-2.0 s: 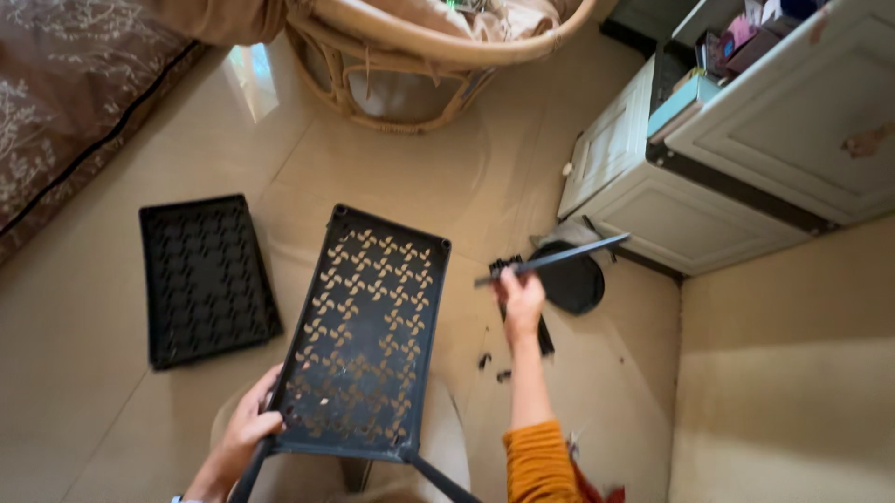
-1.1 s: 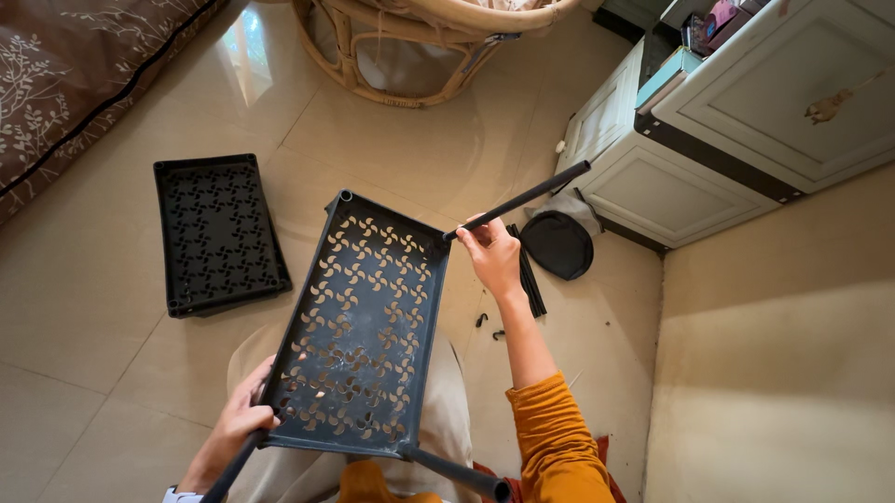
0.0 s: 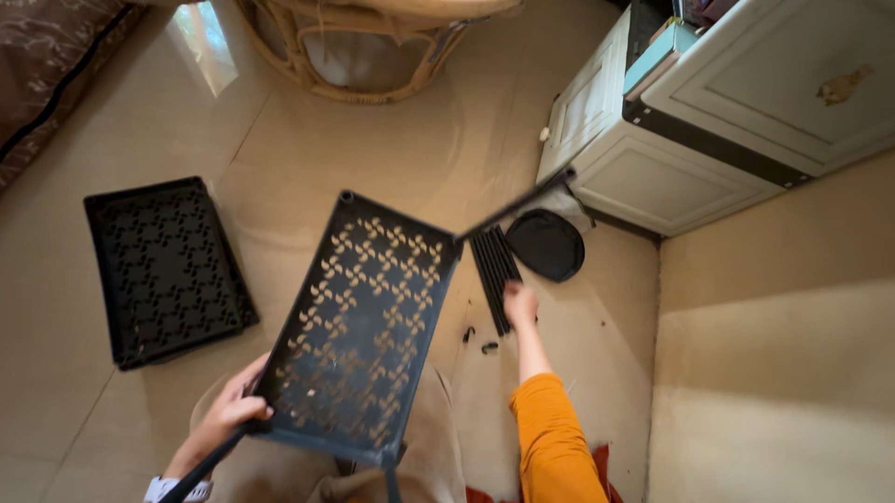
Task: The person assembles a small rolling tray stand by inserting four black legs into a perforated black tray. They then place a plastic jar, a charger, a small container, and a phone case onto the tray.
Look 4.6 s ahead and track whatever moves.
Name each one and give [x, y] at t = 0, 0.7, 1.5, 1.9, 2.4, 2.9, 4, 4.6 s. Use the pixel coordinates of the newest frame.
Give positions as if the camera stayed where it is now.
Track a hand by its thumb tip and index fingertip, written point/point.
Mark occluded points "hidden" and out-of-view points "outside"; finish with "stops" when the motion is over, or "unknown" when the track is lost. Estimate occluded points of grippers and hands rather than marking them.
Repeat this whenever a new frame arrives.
black perforated tray with legs: [361, 330] [356, 326] [350, 383] [351, 392] [352, 306] [353, 276] [366, 323] [410, 303]
black leg tube: [517, 204] [525, 219] [563, 312] [555, 321] [473, 213] [389, 153] [475, 308] [496, 349]
black leg tube: hidden hidden [484, 168] [439, 193] [384, 161] [297, 155] [429, 230] [508, 254]
left hand: [263, 409]/[290, 353] [251, 387]/[285, 338] [232, 426]/[287, 371] [233, 435]/[284, 385] [283, 365]/[295, 325] [323, 329]/[325, 315] [314, 416]/[309, 367] [343, 314]/[338, 307]
right hand: [506, 286]/[507, 279] [493, 269]/[499, 271] [422, 225]/[420, 215] [404, 254]/[403, 238] [492, 240]/[483, 238] [407, 330]/[409, 309] [463, 311]/[470, 300] [489, 337]/[492, 334]

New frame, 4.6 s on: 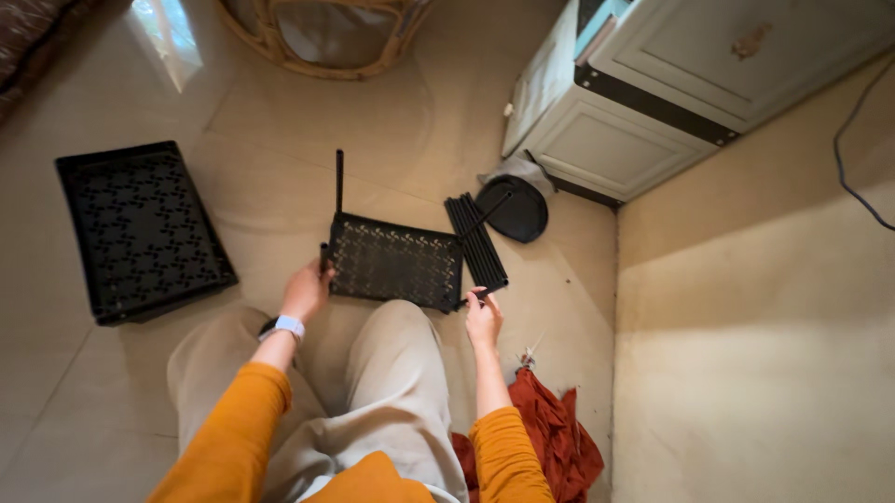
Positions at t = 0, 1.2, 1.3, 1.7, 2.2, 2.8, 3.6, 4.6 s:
black perforated tray: [144, 231] [156, 221] [162, 221] [156, 186] [252, 93] [456, 127] [451, 193] [441, 225]
left hand: [331, 271]/[327, 266] [151, 293]/[108, 317] [148, 295]/[104, 311] [117, 258]/[100, 267] [84, 97]/[93, 77] [334, 125]/[331, 108] [338, 179]/[348, 177] [345, 221]/[346, 211]
right hand: [471, 294]/[473, 291] [494, 367]/[501, 355] [482, 343]/[486, 331] [404, 199]/[393, 185] [429, 0]/outside [563, 201]/[552, 212] [559, 252]/[543, 265] [537, 267]/[530, 272]

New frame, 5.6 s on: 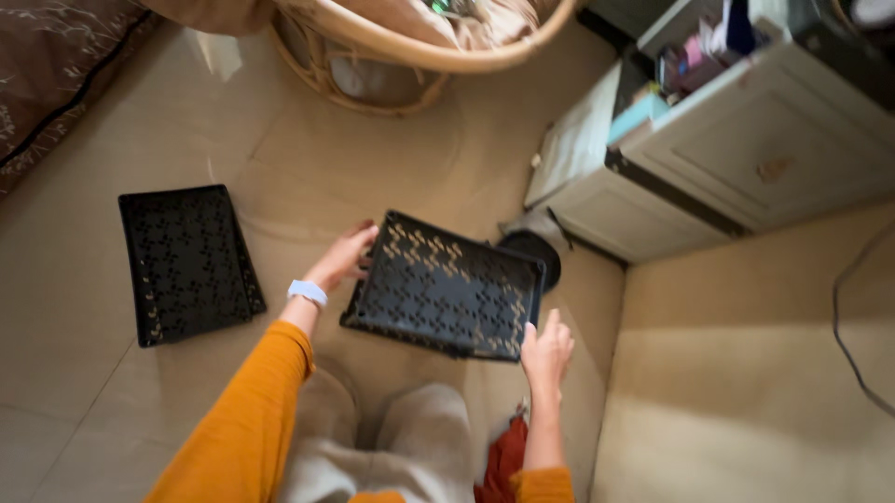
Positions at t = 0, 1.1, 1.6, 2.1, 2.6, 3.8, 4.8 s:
black perforated tray: [447, 286] [448, 294] [442, 295] [451, 282] [457, 301] [435, 295] [418, 298]
left hand: [370, 230]/[370, 225] [384, 238]/[391, 234] [352, 270]/[358, 258] [353, 316]/[365, 304] [342, 298]/[334, 289] [501, 372]/[500, 369] [513, 277]/[520, 263]
right hand: [528, 319]/[543, 310] [396, 228]/[393, 222] [396, 254]/[397, 238] [383, 331]/[383, 321] [420, 346]/[423, 330] [498, 370]/[504, 358] [499, 284]/[499, 270]

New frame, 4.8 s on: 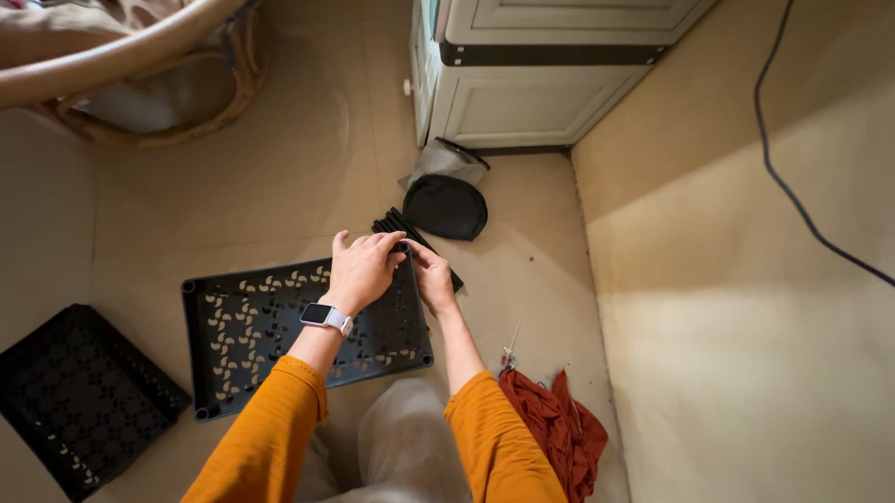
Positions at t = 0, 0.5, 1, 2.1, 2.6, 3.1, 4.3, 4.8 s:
black perforated tray: [308, 333] [309, 334] [310, 337] [321, 322] [328, 319] [338, 319] [323, 317] [323, 314]
black leg tube: hidden hidden hidden hidden hidden hidden [493, 219] [450, 216]
left hand: [399, 254]/[401, 233] [393, 252]/[398, 245] [239, 301]/[196, 258] [264, 353]/[215, 317] [260, 351]/[214, 316] [271, 353]/[232, 316] [259, 352]/[230, 319] [260, 352]/[232, 319]
right hand: [406, 257]/[403, 240] [420, 251]/[407, 242] [398, 272]/[415, 237] [396, 324]/[423, 278] [468, 252]/[471, 239] [460, 257]/[458, 246] [559, 186]/[552, 192] [476, 181]/[479, 184]

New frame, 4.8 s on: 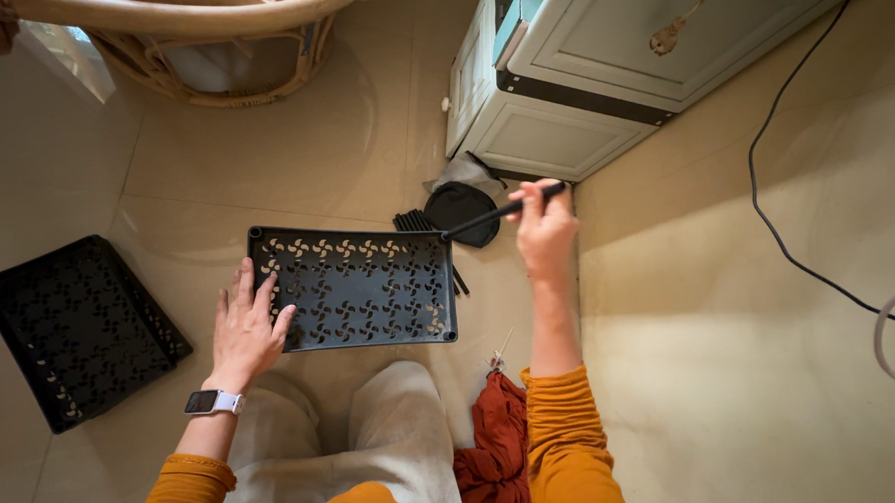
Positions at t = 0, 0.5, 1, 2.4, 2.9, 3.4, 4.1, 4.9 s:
black perforated tray: [354, 286] [352, 285] [358, 283] [339, 294] [335, 297] [338, 293] [362, 277] [355, 284]
black leg tube: [503, 211] [475, 204] stops
black leg tube: hidden hidden hidden [532, 314] [510, 333] [475, 337] [491, 325] [491, 325]
left hand: [292, 309]/[272, 274] [291, 308]/[270, 274] [288, 312]/[268, 275] [277, 306]/[260, 273] [273, 305]/[256, 272] [275, 305]/[257, 272] [290, 320]/[274, 284] [286, 312]/[269, 275]
right hand: [532, 186]/[530, 191] [479, 179]/[483, 184] [476, 248]/[477, 243] [627, 290]/[615, 288] [568, 313]/[563, 308] [504, 334]/[501, 323] [460, 277]/[461, 272] [576, 284]/[577, 286]

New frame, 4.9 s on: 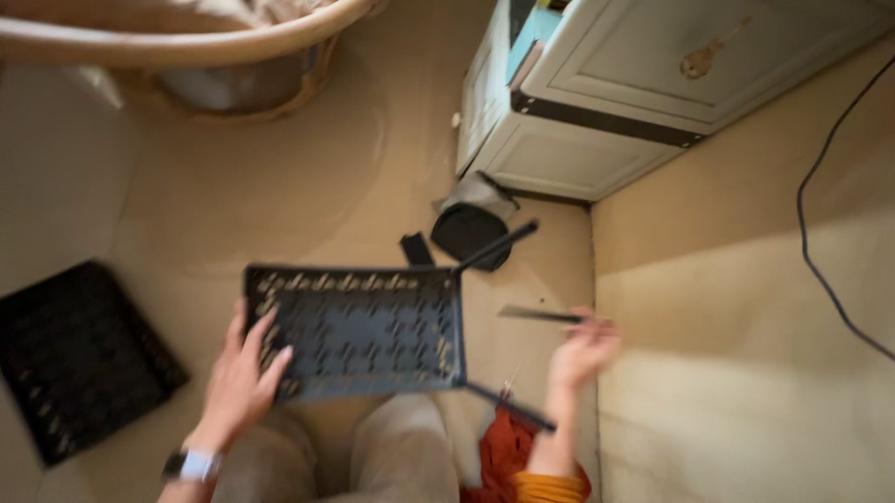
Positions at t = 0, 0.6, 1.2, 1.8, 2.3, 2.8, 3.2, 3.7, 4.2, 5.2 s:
black perforated tray: [357, 330] [358, 318] [348, 320] [348, 313] [357, 322] [357, 322] [357, 322] [357, 322] [357, 322] [346, 316]
black leg tube: [552, 316] [308, 426] [173, 422] outside outside [225, 387] [220, 440] [208, 440] [235, 386] [235, 386]
black leg tube: hidden hidden hidden hidden hidden hidden hidden [470, 283] [792, 327] [302, 236]
left hand: [284, 353]/[267, 312] [250, 347]/[266, 330] [256, 347]/[280, 330] [254, 353]/[273, 331] [263, 366]/[267, 338] [256, 381]/[268, 371] [247, 424]/[251, 417] [244, 418]/[252, 410] [207, 366]/[212, 339] [258, 246]/[280, 241]
right hand: [597, 322]/[598, 322] [492, 375]/[481, 343] [266, 321]/[277, 302] [198, 443]/[204, 420] [177, 411]/[177, 398] [433, 401]/[431, 394] [481, 317]/[481, 313] [497, 310]/[501, 309] [766, 411]/[780, 405] [353, 191]/[359, 196]

